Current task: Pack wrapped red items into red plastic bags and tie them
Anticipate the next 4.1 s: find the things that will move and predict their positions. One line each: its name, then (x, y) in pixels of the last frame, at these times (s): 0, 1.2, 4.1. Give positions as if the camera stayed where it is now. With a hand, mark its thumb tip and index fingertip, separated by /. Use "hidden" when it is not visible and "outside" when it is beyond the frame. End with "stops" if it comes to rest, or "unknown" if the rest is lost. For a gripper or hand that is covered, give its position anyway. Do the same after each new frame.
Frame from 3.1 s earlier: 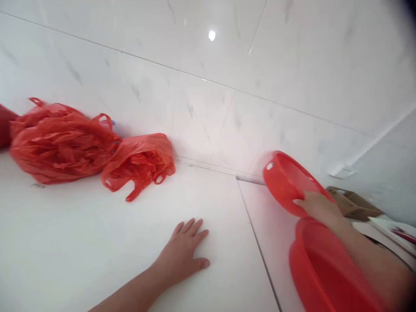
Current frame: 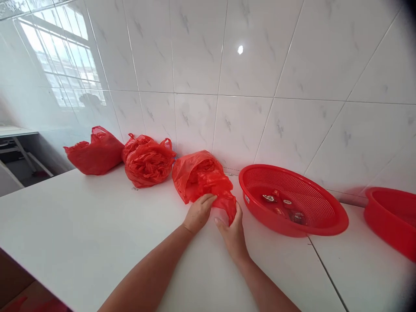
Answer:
red plastic bag: (218, 194) (256, 232) (228, 256)
left hand: (209, 204)/(217, 195) (201, 205)/(201, 196) outside
right hand: (221, 218)/(235, 202) (306, 244)/(300, 249) (245, 216)/(244, 217)

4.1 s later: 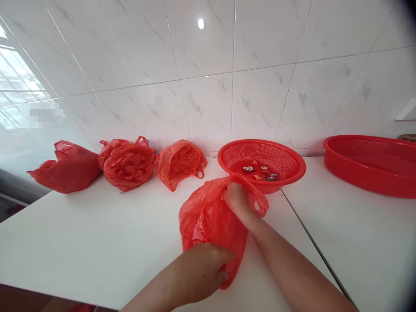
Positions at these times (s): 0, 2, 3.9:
red plastic bag: (214, 224) (240, 223) (239, 205)
left hand: (218, 275)/(229, 277) (212, 218)/(221, 213) (198, 189)/(192, 186)
right hand: (226, 189)/(226, 190) (259, 234)/(244, 214) unknown

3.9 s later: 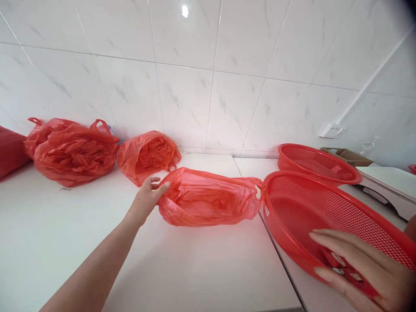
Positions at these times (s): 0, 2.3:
red plastic bag: (209, 198) (208, 216)
left hand: (170, 183)/(163, 181) (200, 212)/(206, 196)

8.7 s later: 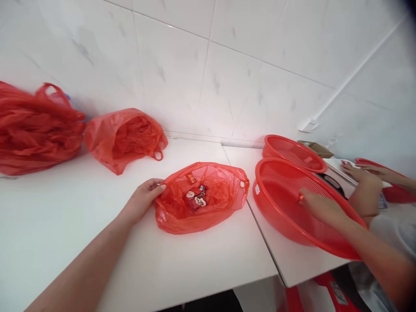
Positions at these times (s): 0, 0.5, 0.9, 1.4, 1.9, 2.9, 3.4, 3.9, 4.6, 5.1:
red plastic bag: (202, 198) (201, 199) (201, 198) (210, 192) (210, 192) (210, 192) (206, 194) (206, 192) (209, 191) (209, 189)
red and gold wrapped candy: (302, 198) (208, 192) (203, 195) (212, 182) (220, 176) (216, 179) hidden hidden (216, 177) (216, 177)
red and gold wrapped candy: (191, 179) (191, 179) (191, 179) (191, 179) (192, 178) (194, 178) (189, 186) (191, 188) (183, 183) (187, 186)
left hand: (167, 186)/(167, 184) (166, 185)/(166, 184) (163, 181)/(162, 181) (193, 195)/(198, 185) (198, 186)/(201, 188) (197, 182)/(190, 179) (191, 186)/(185, 191) (191, 187)/(191, 186) (183, 183)/(184, 185) (200, 197)/(198, 202)
right hand: (300, 197)/(305, 200) (210, 198)/(208, 190) (196, 202)/(200, 198) (210, 183)/(208, 188) (222, 174)/(218, 175) (213, 182)/(209, 181) (214, 186)/(207, 179) (212, 185)/(212, 189) (226, 188)/(227, 192) (234, 183)/(228, 179)

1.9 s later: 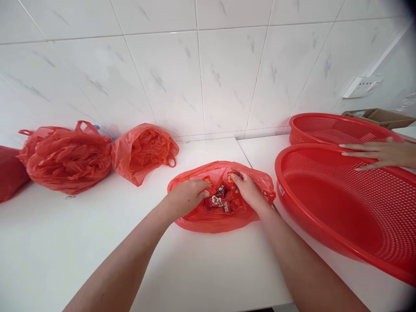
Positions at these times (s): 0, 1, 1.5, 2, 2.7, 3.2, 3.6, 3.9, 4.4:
red and gold wrapped candy: (230, 178) (226, 182) hidden hidden (222, 180) (222, 180) (222, 180) (222, 180) (217, 179)
red and gold wrapped candy: (204, 182) (201, 183) (200, 191) (201, 193) (195, 188) (198, 191) (201, 194) (204, 196) (204, 188)
left hand: (205, 191)/(211, 193) (204, 188)/(197, 185) (201, 191)/(196, 196) (200, 192)/(201, 191) (194, 188)/(195, 190) (209, 203)/(209, 208) (211, 206)/(208, 212) (203, 197)/(198, 201) (202, 191)/(203, 181)
right hand: (233, 175)/(231, 175) (224, 184)/(220, 183) (228, 187)/(219, 182) (222, 188)/(223, 193) (241, 189)/(244, 193) (249, 183)/(243, 178) (252, 167)/(246, 158) (239, 174)/(235, 169) (223, 182)/(221, 178)

